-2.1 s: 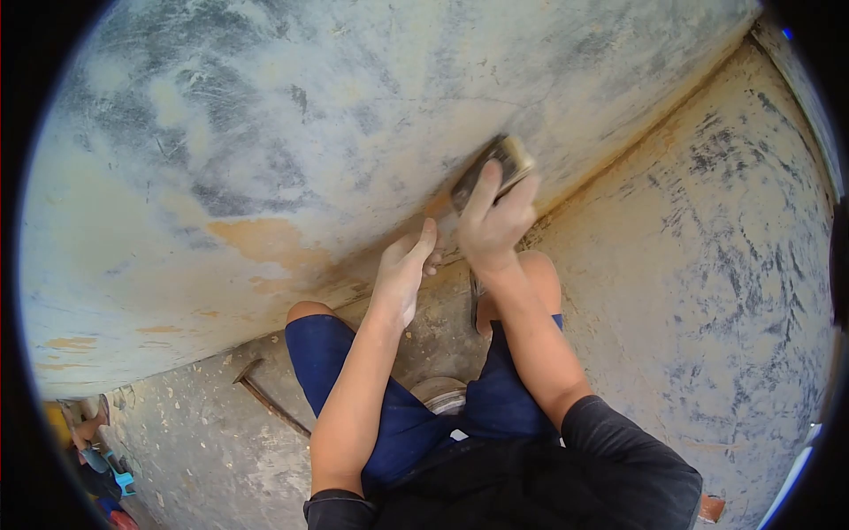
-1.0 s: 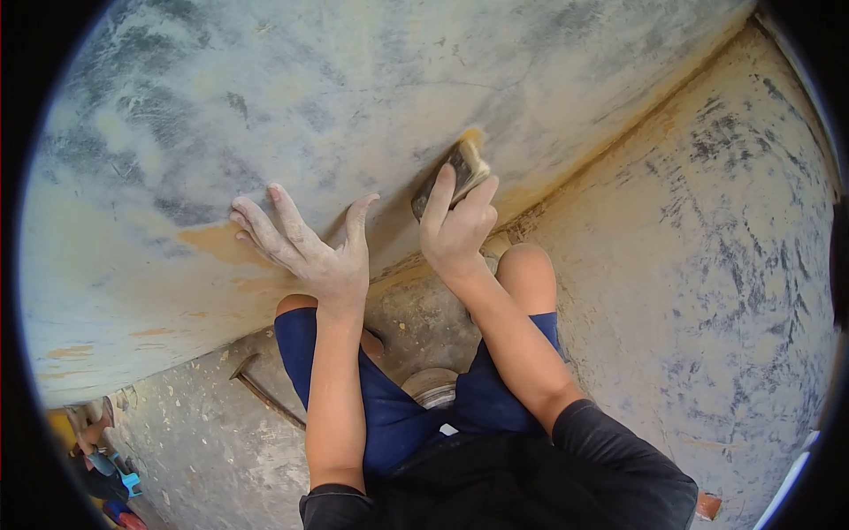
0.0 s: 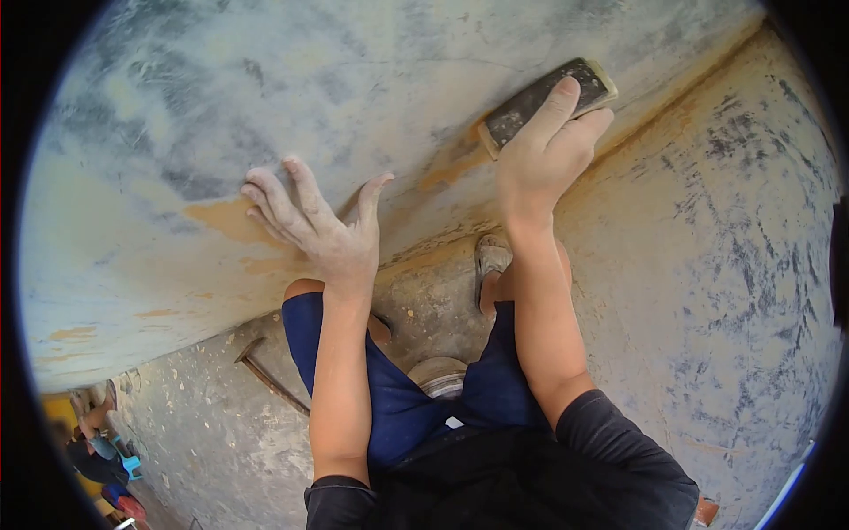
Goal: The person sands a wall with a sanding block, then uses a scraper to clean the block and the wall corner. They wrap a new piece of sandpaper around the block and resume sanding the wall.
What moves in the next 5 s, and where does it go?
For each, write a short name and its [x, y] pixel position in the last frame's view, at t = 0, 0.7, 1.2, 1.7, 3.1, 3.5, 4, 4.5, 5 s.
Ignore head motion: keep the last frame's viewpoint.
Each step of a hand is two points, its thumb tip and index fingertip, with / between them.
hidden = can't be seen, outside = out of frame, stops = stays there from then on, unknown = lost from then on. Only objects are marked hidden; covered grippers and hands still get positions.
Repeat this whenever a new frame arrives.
sanding block wrapped in sandpaper: [547, 107] [487, 141] [560, 102] [517, 124] [461, 167] [457, 168] [475, 147] [544, 110] [563, 106]
right hand: [550, 87]/[560, 91] [496, 120]/[528, 112] [560, 76]/[578, 81] [528, 105]/[555, 104] [459, 155]/[482, 143] [464, 151]/[503, 139] [483, 131]/[541, 108] [560, 87]/[613, 73] [583, 84]/[619, 82]

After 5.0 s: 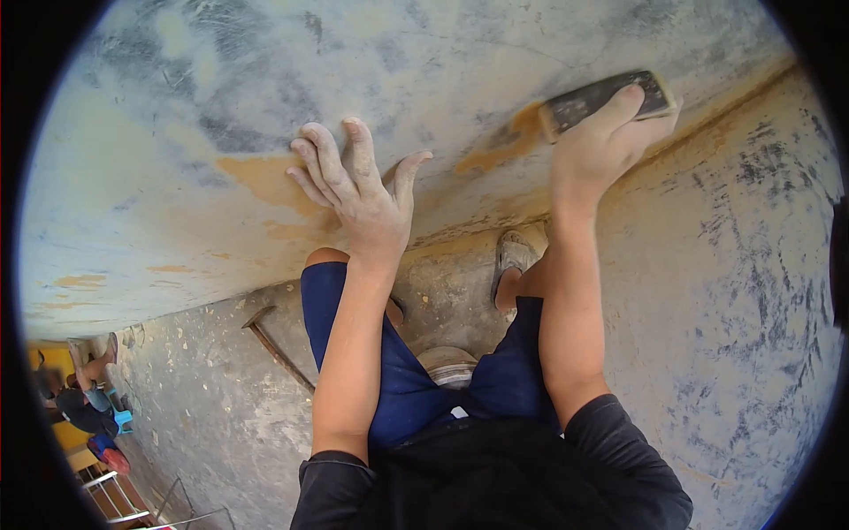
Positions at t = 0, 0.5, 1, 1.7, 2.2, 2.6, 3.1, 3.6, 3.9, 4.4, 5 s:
sanding block wrapped in sandpaper: [608, 107] [546, 123] [486, 156] [597, 112] [497, 152] [515, 143] [495, 158] [520, 141] [487, 164] [502, 155] [594, 106]
right hand: [630, 89]/[663, 93] [561, 109]/[628, 112] [479, 149]/[532, 132] [619, 96]/[668, 102] [509, 140]/[565, 124] [522, 131]/[582, 121] [512, 150]/[562, 131] [542, 128]/[588, 113] [486, 155]/[534, 135] [502, 150]/[549, 129] [589, 83]/[669, 92]

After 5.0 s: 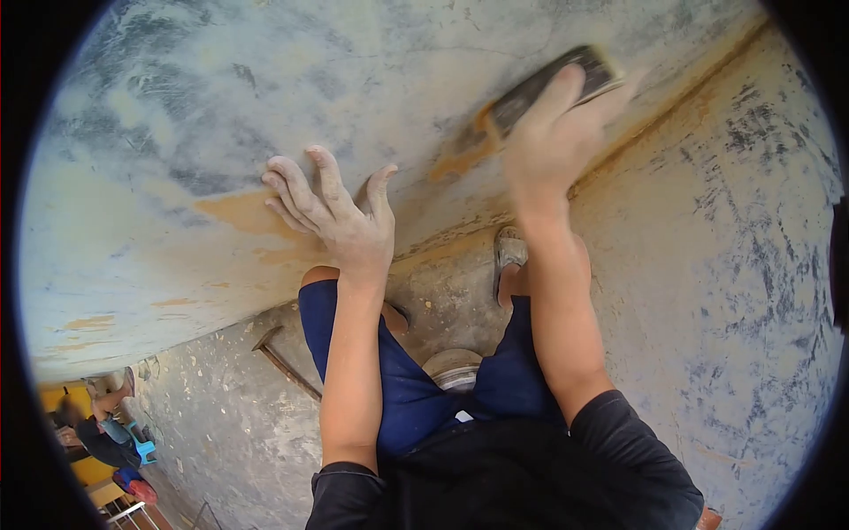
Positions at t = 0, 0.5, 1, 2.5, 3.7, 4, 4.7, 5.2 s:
sanding block wrapped in sandpaper: [553, 94] [480, 135] [457, 157] [514, 114] [535, 96] [546, 92] [491, 133] [535, 75]
right hand: [543, 71]/[633, 66] [474, 119]/[565, 98] [450, 160]/[502, 120] [528, 92]/[616, 84] [539, 70]/[637, 60] [532, 78]/[619, 56] [483, 124]/[549, 90] [523, 65]/[610, 32]

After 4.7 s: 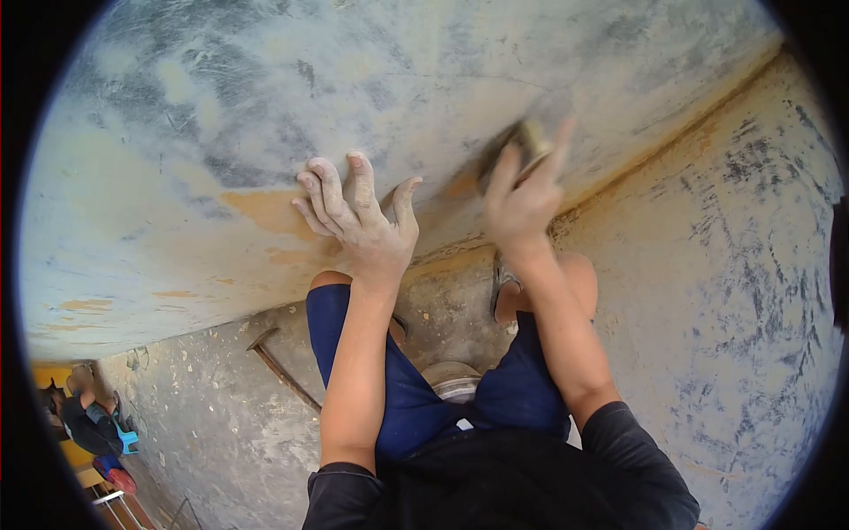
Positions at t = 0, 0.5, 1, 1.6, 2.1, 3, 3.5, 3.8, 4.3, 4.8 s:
sanding block wrapped in sandpaper: [515, 156] [563, 108] [596, 93] [511, 169] [496, 187] [521, 170] [551, 140] [504, 187] [515, 178] [525, 166]
right hand: [507, 147]/[571, 121] [554, 98]/[632, 76] [596, 81]/[664, 66] [511, 156]/[573, 135] [494, 183]/[534, 161] [518, 160]/[574, 134] [560, 120]/[630, 102] [509, 171]/[558, 143] [513, 172]/[555, 147] [527, 151]/[590, 135]

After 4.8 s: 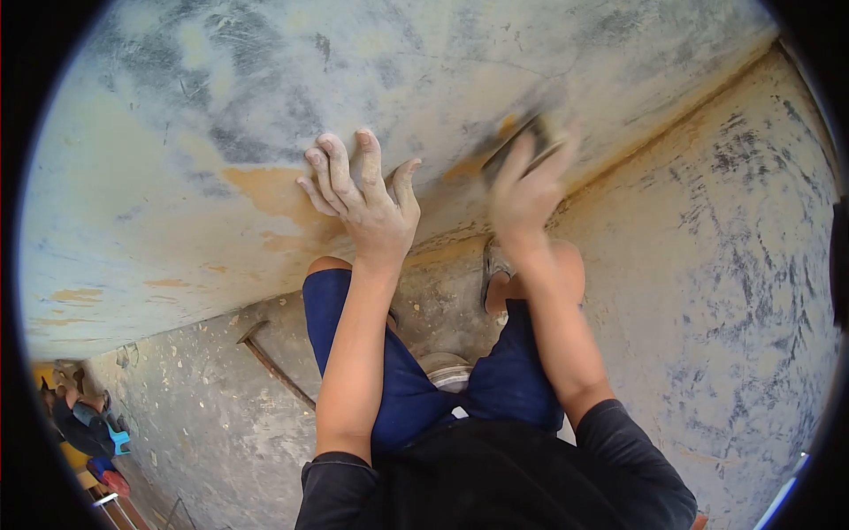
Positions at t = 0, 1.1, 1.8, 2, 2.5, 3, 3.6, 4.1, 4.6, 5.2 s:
sanding block wrapped in sandpaper: [521, 150] [545, 116] [526, 156] [550, 115] [532, 133] [511, 169] [517, 150] [551, 116] [565, 110] [490, 158]
right hand: [523, 136]/[584, 121] [549, 98]/[618, 87] [529, 138]/[586, 122] [553, 104]/[613, 88] [525, 123]/[580, 103] [499, 161]/[537, 135] [523, 130]/[585, 115] [562, 94]/[622, 80] [564, 95]/[595, 81] [500, 140]/[545, 112]

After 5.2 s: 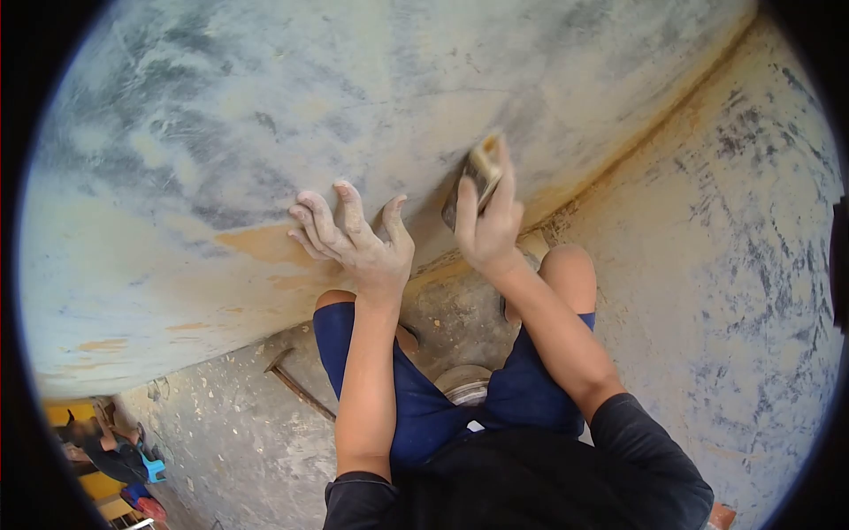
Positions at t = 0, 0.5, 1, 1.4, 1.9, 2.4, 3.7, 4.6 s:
sanding block wrapped in sandpaper: [472, 185] [530, 132] [502, 154] [479, 177] [519, 140] [485, 171] [557, 118] [467, 181]
right hand: [481, 165]/[524, 127] [508, 126]/[566, 86] [493, 143]/[549, 110] [481, 172]/[534, 135] [505, 132]/[567, 102] [489, 168]/[536, 134] [508, 144]/[552, 108] [484, 164]/[527, 128]

